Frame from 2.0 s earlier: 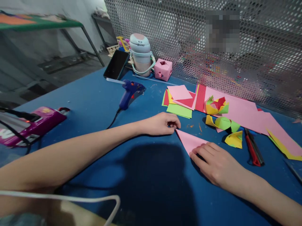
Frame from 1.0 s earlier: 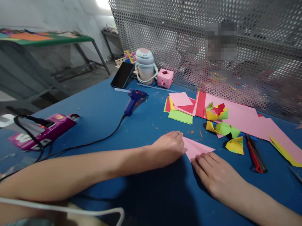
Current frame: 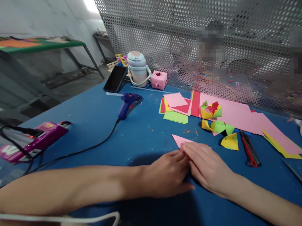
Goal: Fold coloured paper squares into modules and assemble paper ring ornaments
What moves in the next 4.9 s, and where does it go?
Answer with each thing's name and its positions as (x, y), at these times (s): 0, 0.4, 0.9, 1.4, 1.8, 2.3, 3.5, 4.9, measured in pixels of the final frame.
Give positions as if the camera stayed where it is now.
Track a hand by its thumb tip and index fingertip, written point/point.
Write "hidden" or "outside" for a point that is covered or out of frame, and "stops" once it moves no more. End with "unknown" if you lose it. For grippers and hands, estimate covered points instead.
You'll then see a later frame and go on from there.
pink paper square: (184, 141) (182, 142) (192, 147) (189, 148) (190, 149) (188, 152) (185, 155) (181, 152)
left hand: (194, 190)/(188, 171) (194, 187)/(188, 170) (191, 166)/(185, 166) (187, 162)/(191, 156) (189, 162)/(179, 143) (184, 145)/(182, 144) (175, 136)/(180, 140) (173, 134)/(177, 138)
right hand: (191, 162)/(183, 149) (187, 179)/(183, 143) (198, 167)/(213, 150) (187, 177)/(191, 148) (191, 168)/(199, 145) (193, 147)/(193, 139) (197, 151)/(190, 145) (192, 162)/(183, 161)

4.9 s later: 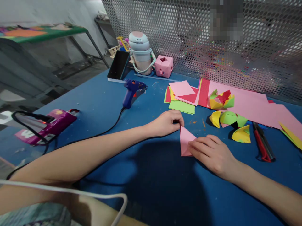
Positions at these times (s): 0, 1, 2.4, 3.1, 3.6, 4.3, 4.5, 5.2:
pink paper square: (187, 143) (186, 143) (190, 138) (189, 138) (193, 143) (194, 147) (199, 150) (195, 149)
left hand: (179, 124)/(183, 129) (179, 124)/(182, 128) (187, 150)/(184, 142) (190, 152)/(187, 150) (188, 155)/(192, 154) (187, 149)/(189, 135) (189, 154)/(200, 148) (189, 163)/(192, 134)
right hand: (198, 153)/(189, 151) (196, 157)/(187, 155) (197, 164)/(189, 156) (200, 156)/(190, 150) (215, 164)/(205, 150) (210, 173)/(210, 172) (210, 172)/(210, 170) (219, 187)/(221, 192)

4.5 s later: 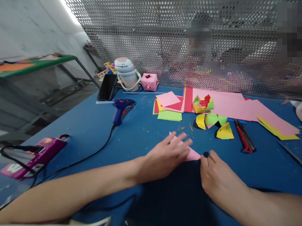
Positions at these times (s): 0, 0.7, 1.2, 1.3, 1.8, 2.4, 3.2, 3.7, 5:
pink paper square: (190, 153) (186, 153) (186, 152) (187, 143) (184, 139) (187, 141) (183, 140) (184, 145) (185, 148)
left hand: (180, 159)/(190, 150) (182, 168)/(182, 139) (178, 148)/(175, 143) (175, 140)/(172, 143) (182, 150)/(180, 146) (182, 154)/(179, 149) (169, 138)/(176, 133) (169, 137)/(174, 138) (178, 143)/(178, 139)
right hand: (204, 173)/(203, 171) (213, 186)/(215, 191) (205, 178)/(207, 184) (204, 177)/(207, 182) (184, 150)/(189, 145) (191, 143)/(190, 127) (193, 140)/(188, 127) (192, 139)/(185, 129) (192, 140)/(186, 134)

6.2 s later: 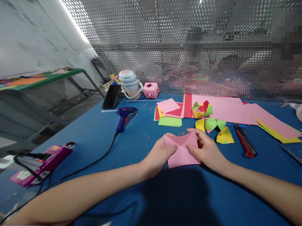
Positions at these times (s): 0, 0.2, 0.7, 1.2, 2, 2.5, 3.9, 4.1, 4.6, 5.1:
pink paper square: (182, 149) (182, 150) (183, 154) (185, 160) (184, 164) (184, 167) (182, 163) (182, 164) (183, 167) (182, 166)
left hand: (179, 149)/(177, 141) (180, 149)/(181, 142) (178, 148)/(180, 144) (179, 152)/(188, 152) (183, 153)/(189, 156) (185, 149)/(186, 157) (179, 157)/(187, 155) (177, 159)/(188, 154) (182, 155)/(187, 155) (181, 155)/(186, 156)
right hand: (188, 146)/(186, 132) (188, 146)/(186, 133) (191, 142)/(186, 134) (188, 145)/(190, 148) (188, 153)/(187, 155) (186, 151)/(187, 155) (192, 157)/(184, 158) (193, 158)/(184, 160) (192, 159)/(184, 161) (193, 161)/(185, 163)

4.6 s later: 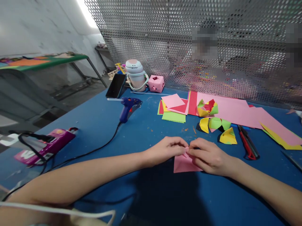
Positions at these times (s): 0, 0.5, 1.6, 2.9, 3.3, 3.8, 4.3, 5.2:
pink paper square: (185, 163) (184, 161) (183, 161) (183, 161) (183, 161) (182, 160) (184, 158) (185, 156)
left hand: (185, 151)/(190, 151) (184, 151)/(189, 152) (190, 148)/(188, 150) (190, 149)/(186, 151) (190, 149)/(186, 151) (190, 147)/(186, 151) (189, 145)/(189, 147) (182, 150)/(189, 149)
right hand: (195, 156)/(186, 156) (195, 158)/(187, 159) (193, 150)/(189, 149) (192, 147)/(189, 151) (192, 147)/(187, 151) (192, 146)/(187, 149) (193, 146)/(191, 148) (195, 148)/(192, 151)

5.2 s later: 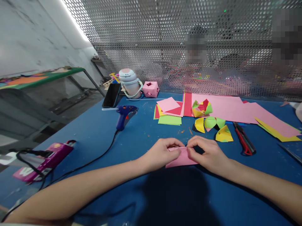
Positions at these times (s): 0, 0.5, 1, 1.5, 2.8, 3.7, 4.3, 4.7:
pink paper square: (182, 158) (181, 162) (184, 156) (183, 154) (183, 160) (184, 164) (184, 154) (184, 155)
left hand: (178, 152)/(186, 151) (180, 152)/(184, 154) (180, 145)/(186, 147) (176, 144)/(184, 144) (184, 152)/(185, 154) (182, 153)/(186, 153) (174, 150)/(185, 147) (179, 145)/(183, 146)
right hand: (190, 149)/(189, 152) (183, 149)/(185, 155) (186, 146)/(189, 151) (188, 147)/(181, 146) (187, 151)/(184, 148) (187, 152)/(186, 153) (189, 148)/(185, 150) (189, 151)/(179, 148)

